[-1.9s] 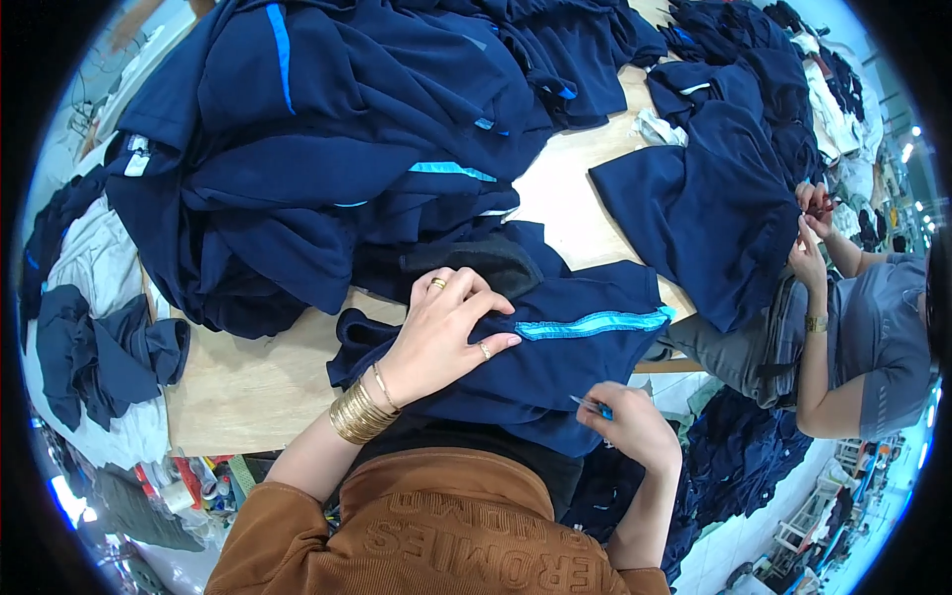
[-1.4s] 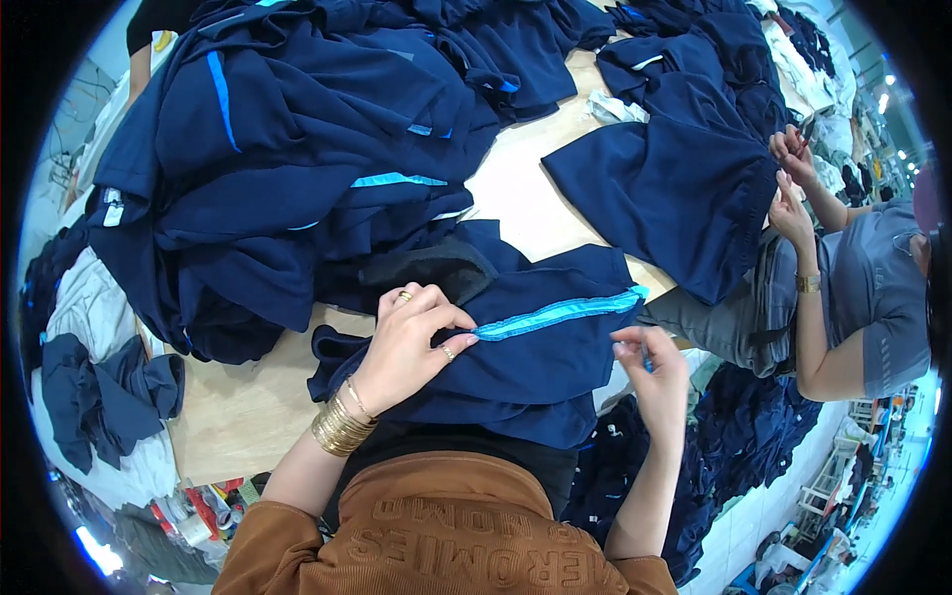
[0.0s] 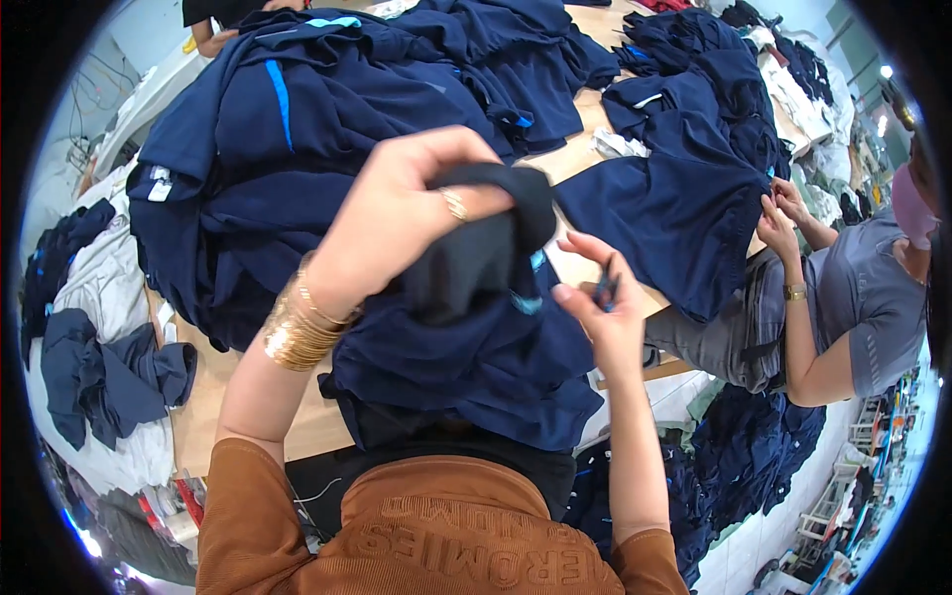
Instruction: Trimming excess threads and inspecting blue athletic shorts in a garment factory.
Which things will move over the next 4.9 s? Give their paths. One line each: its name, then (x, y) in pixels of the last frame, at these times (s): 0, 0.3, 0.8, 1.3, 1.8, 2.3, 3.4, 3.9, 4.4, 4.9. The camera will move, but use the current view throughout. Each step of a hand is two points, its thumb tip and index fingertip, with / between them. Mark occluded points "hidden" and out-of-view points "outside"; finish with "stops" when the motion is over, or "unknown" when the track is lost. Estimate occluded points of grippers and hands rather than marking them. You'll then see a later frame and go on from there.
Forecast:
navy shorts with turquoise stripe: (469, 335) (520, 346) (494, 353) (472, 350) (528, 365) (524, 367) (613, 476) (704, 462) (615, 471) (617, 471)
blue thread snips: (605, 290) (675, 298) (647, 351) (532, 317) (560, 276) (530, 230) stops
left hand: (494, 196)/(497, 188) (482, 355)/(516, 294) (437, 364)/(427, 339) (435, 343)/(430, 310) (536, 451)/(546, 414) (507, 430)/(529, 368) (658, 525)/(645, 515) (596, 414)/(617, 378) (629, 400)/(628, 393) (598, 541)/(615, 516)
right hand: (558, 287)/(575, 244) (627, 313)/(627, 296) (625, 345)/(629, 336) (505, 328)/(524, 334) (556, 289)/(562, 259) (525, 421)/(523, 374) (627, 416)/(616, 388) (716, 540)/(718, 521) (674, 496)/(672, 488) (581, 449)/(596, 425)

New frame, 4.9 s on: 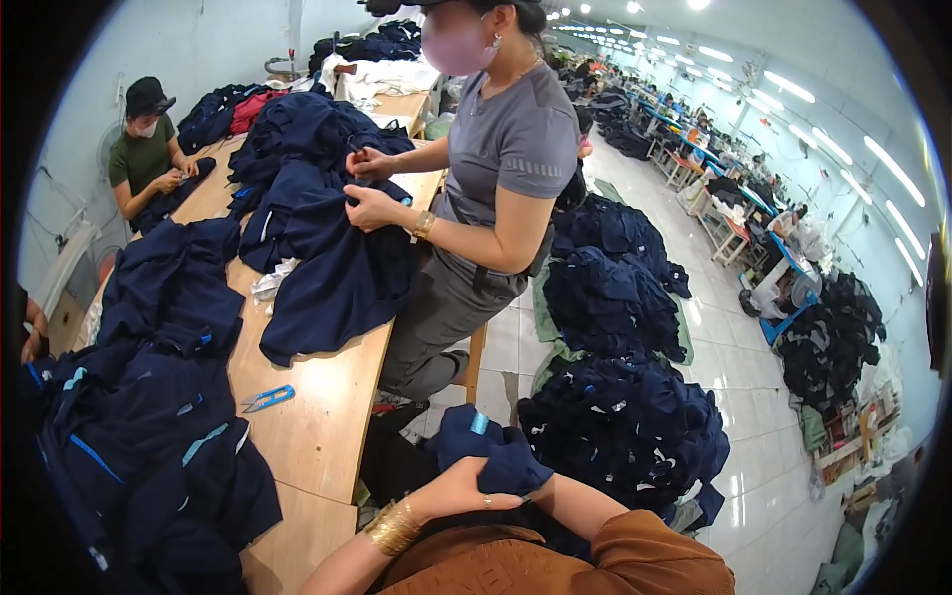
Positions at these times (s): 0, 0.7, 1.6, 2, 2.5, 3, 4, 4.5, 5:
navy shorts with turquoise stripe: (483, 454) (468, 436) (379, 423) (342, 452) (471, 464) (528, 464) (660, 193) (623, 222) hidden
left hand: (520, 503)/(519, 475) (473, 444)/(472, 426) (337, 366)/(343, 342) (319, 381)/(337, 363) (484, 483)/(474, 424) (384, 464)/(382, 437) (369, 482)/(372, 465) (379, 470)/(382, 455) (327, 572)/(301, 553)
right hand: (456, 469)/(444, 447) (459, 459)/(470, 442) (618, 323)/(595, 315) (619, 326)/(594, 319) (494, 381)/(472, 377) (523, 458)/(514, 467) (616, 274)/(609, 272) (471, 493)/(474, 494) (344, 425)/(330, 408)

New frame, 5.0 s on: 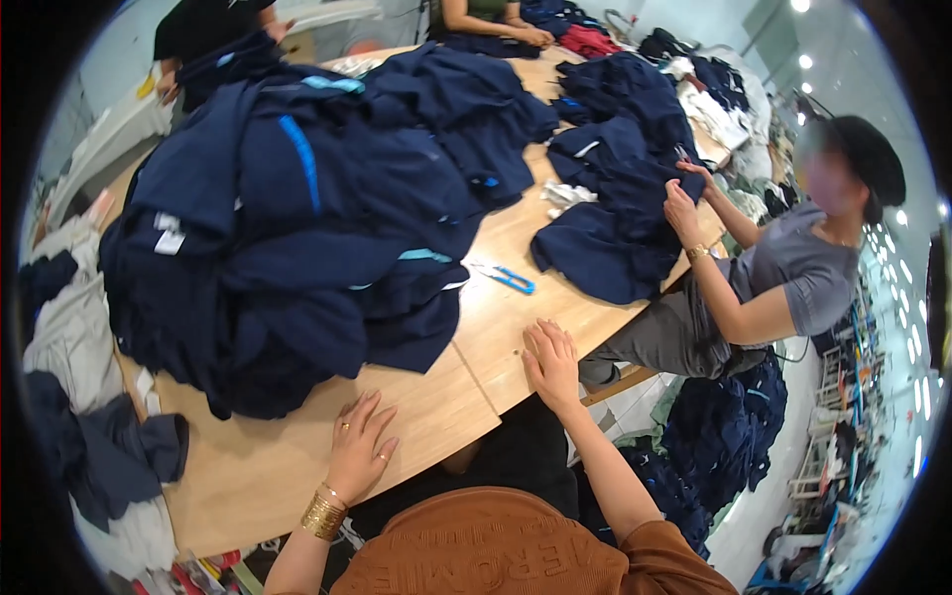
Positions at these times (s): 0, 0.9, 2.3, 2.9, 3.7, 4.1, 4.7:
blue thread snips: (506, 278) (506, 278) (506, 278) (506, 278) (497, 305) (557, 396) (601, 385)
navy shorts with bright blue stripe: hidden hidden hidden hidden hidden (357, 105) (421, 28)
left hand: (395, 443)/(391, 411) (412, 479)/(450, 439) (393, 446)/(382, 411) (388, 449)/(375, 415) (487, 433)/(502, 415) (350, 120)/(359, 90) outside
right hand: (534, 351)/(537, 329) (526, 350)/(530, 326) (433, 333)/(442, 296) (499, 323)/(496, 304) (515, 312)/(513, 307) (532, 395)/(535, 384) (576, 378)/(569, 372)

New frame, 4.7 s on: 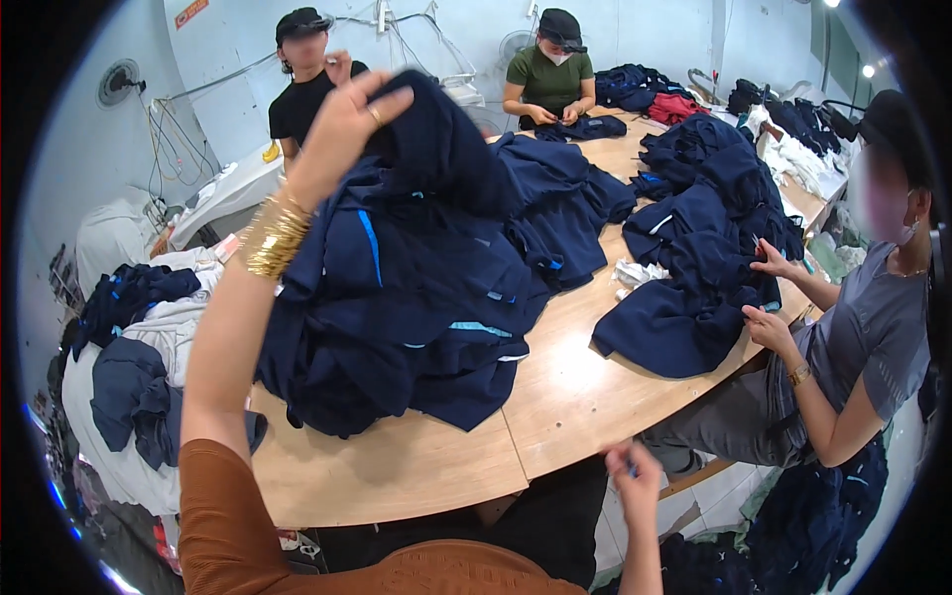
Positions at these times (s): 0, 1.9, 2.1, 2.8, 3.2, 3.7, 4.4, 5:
blue thread snips: (632, 467) (609, 432) (593, 456) (609, 487) (594, 473) (571, 425) (596, 477) (590, 475)
navy shorts with bright blue stripe: (431, 149) (508, 455) (494, 448) (494, 447) (494, 443) (489, 444) (497, 433) (498, 431)
left hand: (410, 91)/(415, 85) (517, 422)/(514, 415) (534, 439)/(540, 446) (551, 455)/(559, 457) (551, 449)/(539, 468) (558, 468)/(546, 485) (559, 459)/(560, 446) (560, 461)/(557, 448)
right hand: (610, 457)/(606, 451) (584, 436)/(587, 437) (572, 450)/(575, 439) (585, 482)/(589, 472) (568, 468)/(572, 457) (561, 434)/(559, 414) (574, 484)/(597, 480) (571, 478)/(596, 481)

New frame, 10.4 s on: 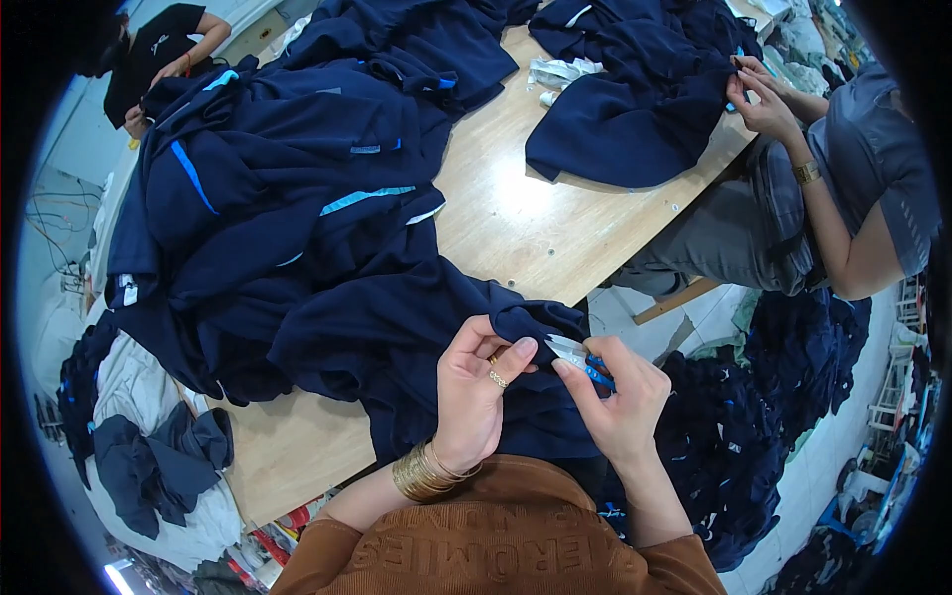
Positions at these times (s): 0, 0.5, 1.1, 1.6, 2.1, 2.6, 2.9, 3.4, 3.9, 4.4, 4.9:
blue thread snips: (582, 360) (578, 357) (581, 356) (576, 355) (602, 346) (543, 355) (622, 332) (671, 388) (692, 322) (688, 309) (682, 308)
navy shorts with bright blue stripe: (428, 339) (429, 339) (427, 341) (429, 340) (429, 341) (445, 346) (463, 354) (487, 404) (485, 384) (469, 396) (466, 398)
left hand: (529, 343)/(520, 325) (532, 346)/(522, 326) (526, 342)/(521, 329) (530, 345)/(522, 330) (523, 342)/(516, 330) (462, 365)/(454, 361) (445, 358)/(428, 315) (507, 359)/(523, 353) (395, 349)/(419, 362) (368, 372)/(394, 380) (366, 387)/(400, 388)
right hand: (557, 363)/(589, 356) (554, 359)/(585, 354) (557, 358)/(587, 354) (553, 359)/(582, 353) (574, 345)/(593, 343) (536, 348)/(552, 337) (577, 349)/(591, 344) (616, 405)/(609, 383) (662, 318)/(651, 300) (651, 301)/(638, 284) (650, 302)/(635, 291)

